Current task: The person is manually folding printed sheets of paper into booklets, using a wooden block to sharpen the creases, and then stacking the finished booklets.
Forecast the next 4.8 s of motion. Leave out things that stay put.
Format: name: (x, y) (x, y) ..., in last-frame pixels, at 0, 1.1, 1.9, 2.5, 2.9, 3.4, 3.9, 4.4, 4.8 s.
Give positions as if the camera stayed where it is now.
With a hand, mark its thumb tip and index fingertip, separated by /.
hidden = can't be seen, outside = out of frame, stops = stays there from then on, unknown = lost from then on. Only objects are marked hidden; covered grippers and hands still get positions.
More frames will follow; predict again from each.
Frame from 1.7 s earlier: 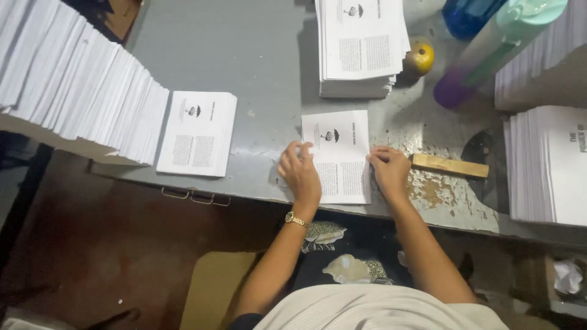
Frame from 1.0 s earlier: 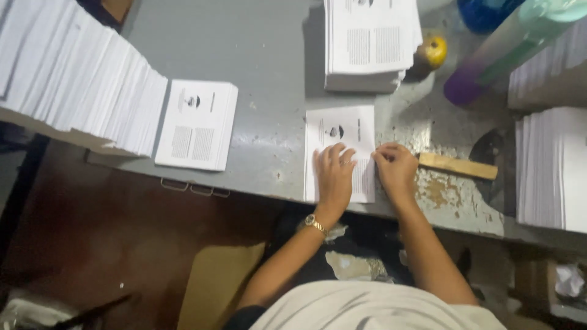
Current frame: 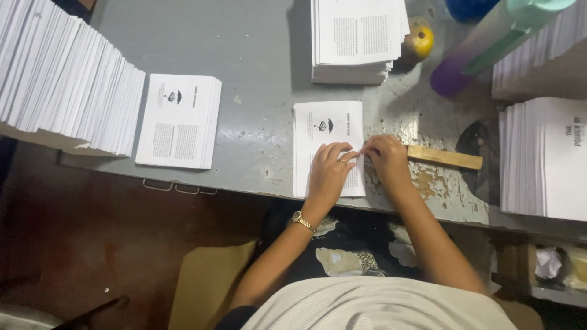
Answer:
wooden block: (445, 158) (397, 171) (407, 199) (447, 166) (452, 166) (451, 159) (449, 159) stops
folded printed sheet: (329, 149) (329, 150) (329, 152) (302, 86) (366, 5) (360, 6) stops
folded printed sheet: (177, 120) (177, 120) (177, 120) (177, 120) (177, 120) (181, 116) (205, 131) (320, 175) (322, 181)
left hand: (355, 164)/(358, 154) (354, 166)/(351, 146) (354, 168)/(353, 156) (294, 139)/(296, 104) (395, 70)/(376, 24) (210, 136)/(192, 131) (216, 159)/(210, 151) (324, 167)/(319, 158) (304, 143)/(292, 135)
right hand: (361, 151)/(363, 150) (376, 178)/(365, 172) (386, 214)/(373, 201) (426, 179)/(439, 158) (424, 177)/(444, 155) (406, 177)/(425, 153) (408, 173)/(428, 150) (331, 228)/(335, 197) (339, 222)/(345, 198)

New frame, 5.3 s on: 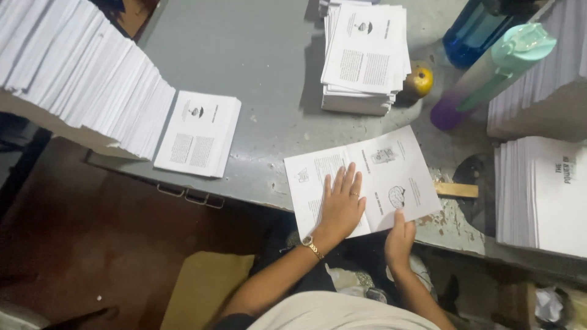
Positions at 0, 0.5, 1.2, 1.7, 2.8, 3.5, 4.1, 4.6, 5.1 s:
folded printed sheet: (361, 186) (335, 192) (337, 200) (338, 203) (351, 220) (350, 191) (335, 175) (335, 176) (336, 171)
left hand: (365, 198)/(360, 173) (326, 204)/(322, 193) (313, 201)/(313, 196) (317, 203)/(307, 202) (309, 217)/(303, 220) (310, 199)/(301, 197) (314, 176)/(302, 168) (313, 174)/(303, 168) (313, 167)/(303, 156)
right hand: (400, 210)/(398, 201) (360, 217)/(352, 205) (361, 221)/(351, 209) (364, 245)/(370, 201) (396, 240)/(398, 233) (396, 202)/(399, 197) (365, 180)/(370, 174) (367, 178)/(370, 173) (367, 174)/(369, 172)

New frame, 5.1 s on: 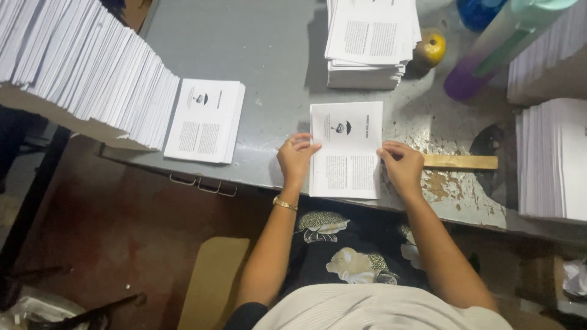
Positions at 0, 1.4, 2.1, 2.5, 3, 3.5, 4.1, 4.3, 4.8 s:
wooden block: (460, 161) (460, 161) (405, 115) (410, 183) (465, 172) (470, 171) (467, 163) (468, 163) (466, 158)
folded printed sheet: (346, 149) (343, 148) (343, 151) (343, 151) (334, 178) outside (369, 16) stops
folded printed sheet: (203, 119) (203, 119) (203, 119) (203, 119) (203, 119) (203, 119) (206, 121) (205, 118) (261, 138)
left hand: (322, 147)/(311, 136) (365, 161)/(334, 143) (365, 162)/(334, 146) (361, 161)/(334, 146) (352, 244)/(347, 176) (347, 56)/(378, 23) (223, 144)/(204, 139) (224, 145)/(210, 141) (277, 173)/(269, 157)
right hand: (379, 151)/(381, 149) (373, 203)/(374, 202) (382, 111)/(374, 105) (387, 190)/(376, 186) (431, 181)/(441, 157) (450, 183)/(450, 170) (424, 177)/(442, 157) (420, 177)/(443, 153) (416, 176)/(447, 148)

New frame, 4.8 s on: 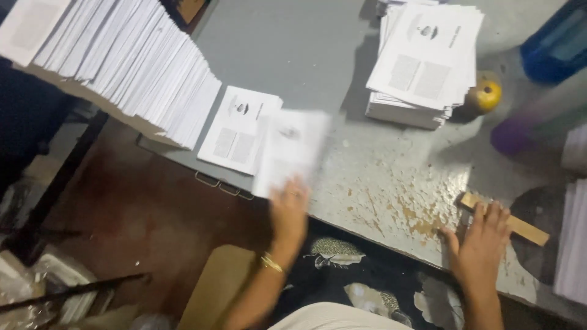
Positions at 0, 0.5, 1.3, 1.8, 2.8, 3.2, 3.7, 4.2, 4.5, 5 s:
folded printed sheet: (292, 156) (365, 200) (390, 200) (388, 196) (384, 204) (402, 205) (373, 208) (390, 223) (398, 228) (408, 244)
left hand: (301, 193)/(297, 177) (364, 187)/(343, 144) (395, 208)/(401, 203) (412, 235)/(417, 193) (295, 140)/(303, 165) (346, 215)/(340, 200) (349, 200)/(350, 198) (359, 217)/(356, 214) (359, 218)/(354, 216) (353, 226)/(347, 222)
right hand: (445, 227)/(484, 204) (353, 252)/(368, 229) (417, 237)/(412, 252) (416, 246)/(419, 211) (415, 254)/(426, 212) (415, 236)/(427, 226) (399, 237)/(388, 215) (411, 242)/(435, 216) (412, 243)/(430, 229) (435, 264)/(445, 257)

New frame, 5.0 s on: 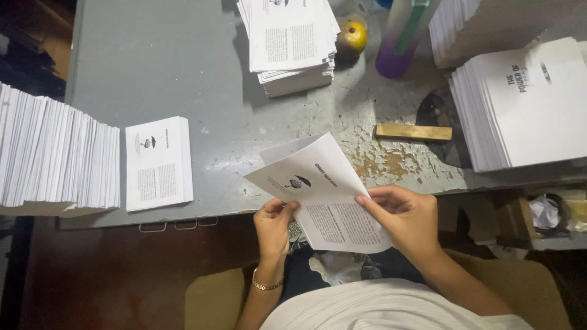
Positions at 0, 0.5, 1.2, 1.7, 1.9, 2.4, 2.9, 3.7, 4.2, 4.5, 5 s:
wooden block: (414, 132) (414, 132) (414, 132) (414, 132) (414, 132) (414, 132) (414, 132) (414, 132) (414, 132) (414, 132) (364, 168)
folded printed sheet: (321, 194) (319, 204) (316, 204) (305, 157) stops
left hand: (298, 201)/(291, 200) (294, 209)/(290, 206) (290, 212)/(285, 207) (282, 164)/(271, 159) (280, 164)/(271, 159) (279, 162)/(269, 157) (280, 161)/(271, 157) (295, 164)/(296, 154) (324, 170)/(309, 157) stops
right hand: (359, 199)/(366, 188) (370, 212)/(367, 206) (376, 210)/(369, 202) (336, 152)/(336, 148) (334, 154)/(334, 148) (333, 151)/(334, 146) (334, 147)/(333, 141) (337, 148)/(338, 143) (337, 146)/(337, 147) (365, 158)/(364, 155) (346, 180)/(334, 176)

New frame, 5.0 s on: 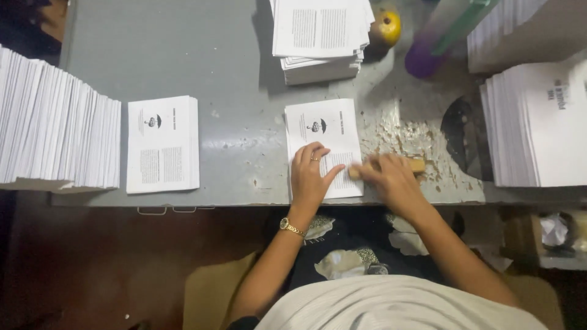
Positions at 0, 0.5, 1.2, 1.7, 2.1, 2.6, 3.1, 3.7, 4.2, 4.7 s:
wooden block: (387, 169) (381, 101) (386, 92) (404, 201) (434, 156) (433, 154) (417, 152) (417, 152) hidden hidden
folded printed sheet: (324, 149) (324, 146) (325, 145) (324, 149) (314, 159) outside outside outside outside (322, 112)
bundle of folded booklets: (319, 32) (319, 32) (319, 32) (319, 32) (319, 32) (319, 32) (325, 3) outside outside (319, 93)
left hand: (344, 167)/(328, 153) (342, 164)/(326, 150) (343, 163)/(328, 148) (346, 179)/(327, 151) (288, 202)/(308, 171) (354, 48)/(330, 8) (349, 56)/(328, 15) (337, 32)/(326, 11) (359, 63)/(336, 8) (293, 115)/(284, 100)
right hand: (365, 178)/(352, 172) (361, 100)/(350, 94) (366, 85)/(357, 79) (381, 210)/(369, 199) (414, 172)/(416, 147) (405, 168)/(413, 150) (374, 10)/outside outside (343, 3)/outside (355, 126)/(363, 87)

